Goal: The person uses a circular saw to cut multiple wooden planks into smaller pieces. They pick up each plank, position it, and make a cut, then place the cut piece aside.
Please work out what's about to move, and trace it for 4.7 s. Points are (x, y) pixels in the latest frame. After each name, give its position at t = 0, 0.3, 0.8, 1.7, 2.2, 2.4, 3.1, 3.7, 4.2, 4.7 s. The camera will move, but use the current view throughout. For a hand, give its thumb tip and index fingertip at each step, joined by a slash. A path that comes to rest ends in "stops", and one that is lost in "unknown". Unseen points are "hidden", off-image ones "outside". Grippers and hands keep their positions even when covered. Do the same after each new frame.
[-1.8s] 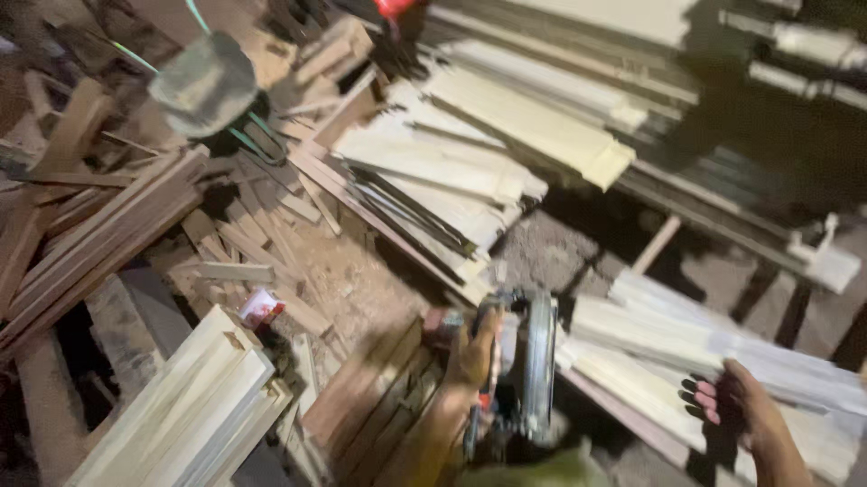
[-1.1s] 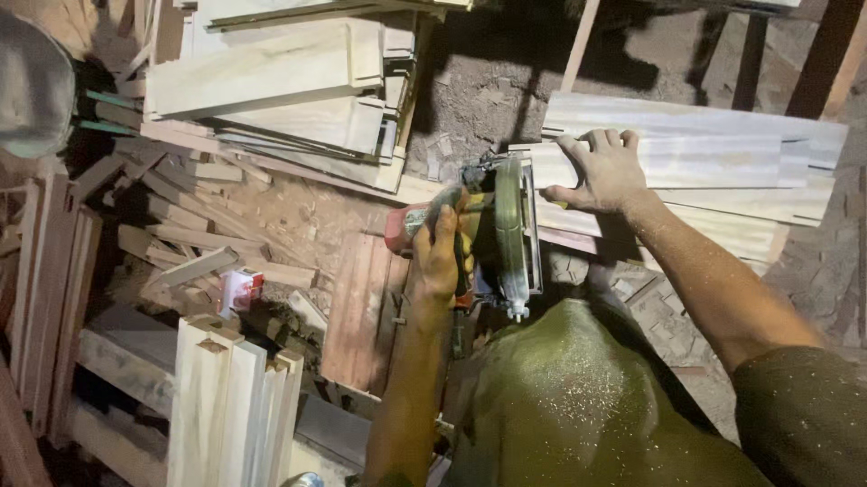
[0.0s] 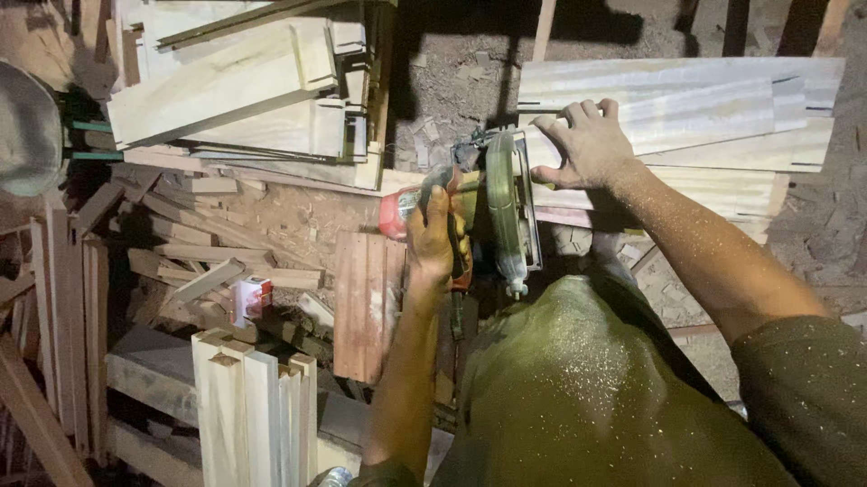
circular saw: (484, 207) (482, 205) (481, 200) (478, 178) (475, 167) (475, 161) (456, 168) (428, 224) (458, 219) (485, 201)
pale wooden plank: (661, 119) (661, 120) (662, 121) (664, 119) (663, 123) (663, 125) (659, 131) (663, 182) (653, 99) (657, 94)
left hand: (434, 187)/(459, 193) (434, 187)/(459, 183) (434, 180)/(459, 183) (430, 156)/(453, 177) (425, 142)/(454, 144) (425, 134)/(453, 140) (401, 150)/(430, 168) (366, 211)/(402, 202) (404, 205)/(429, 187) (436, 188)/(461, 190)
right hand: (535, 174)/(542, 119) (535, 177)/(541, 120) (536, 178)/(542, 123) (533, 179)/(540, 122) (535, 182)/(539, 125) (535, 183)/(538, 128) (551, 189)/(549, 128) (606, 233)/(593, 166) (561, 146)/(566, 91) (540, 169)/(542, 105)

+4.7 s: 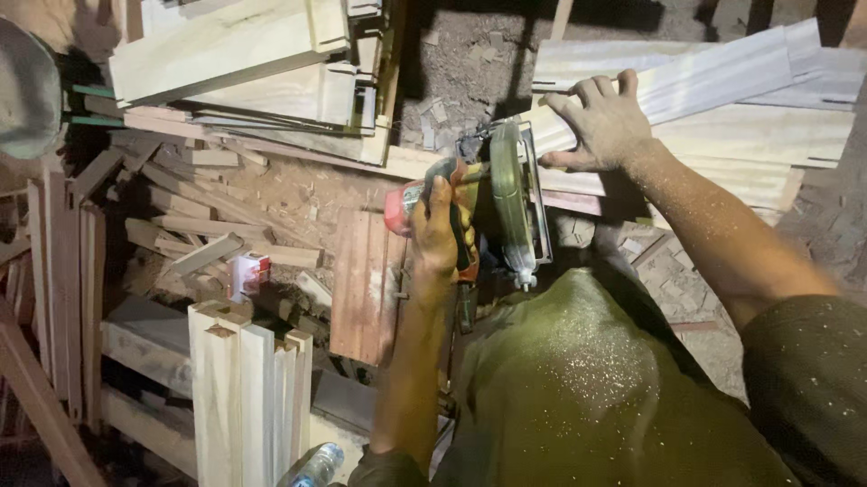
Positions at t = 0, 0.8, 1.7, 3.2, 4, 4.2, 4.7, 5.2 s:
circular saw: (485, 198) (488, 196) (484, 186) (478, 157) (438, 156) (440, 177) (451, 175) (454, 188)
pale wooden plank: (667, 95) (672, 99) (675, 100) (678, 102) (705, 158) outside stops
left hand: (435, 182)/(461, 185) (437, 177)/(464, 167) (430, 165)/(459, 161) (419, 133)/(453, 135) (455, 126)/(484, 141) (464, 131)/(491, 146) (454, 145)/(480, 160) (454, 146)/(477, 161)
right hand: (544, 167)/(548, 102) (539, 167)/(546, 108) (541, 169)/(545, 111) (535, 180)/(543, 122) (484, 201)/(489, 146) (550, 186)/(553, 132) outside outside

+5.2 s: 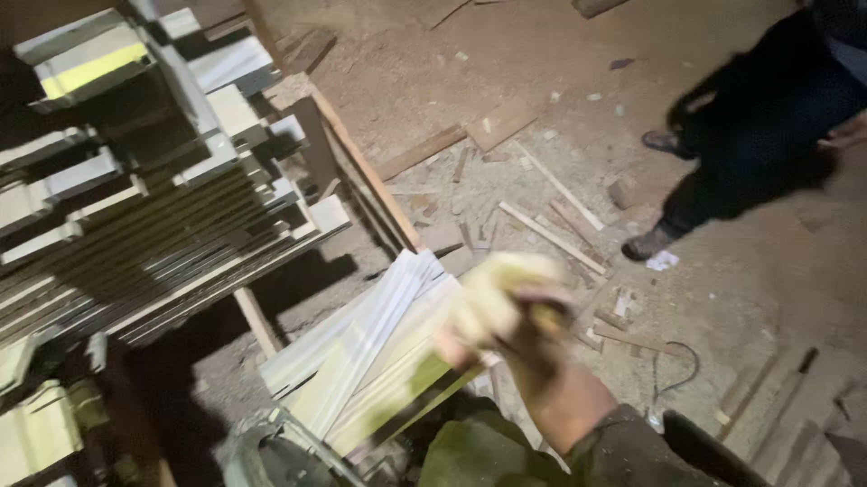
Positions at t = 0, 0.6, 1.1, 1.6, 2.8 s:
circular saw: (282, 455) (308, 458) (314, 460) (324, 451) (333, 450)
pale wooden plank: (366, 338) (386, 276) (364, 276) stops
left hand: (252, 429)/(285, 414) outside/(278, 475) outside/(295, 484) outside/(310, 472) outside/(306, 480)
right hand: (515, 287)/(515, 282) (367, 288)/(362, 260) (352, 286)/(352, 258) stops

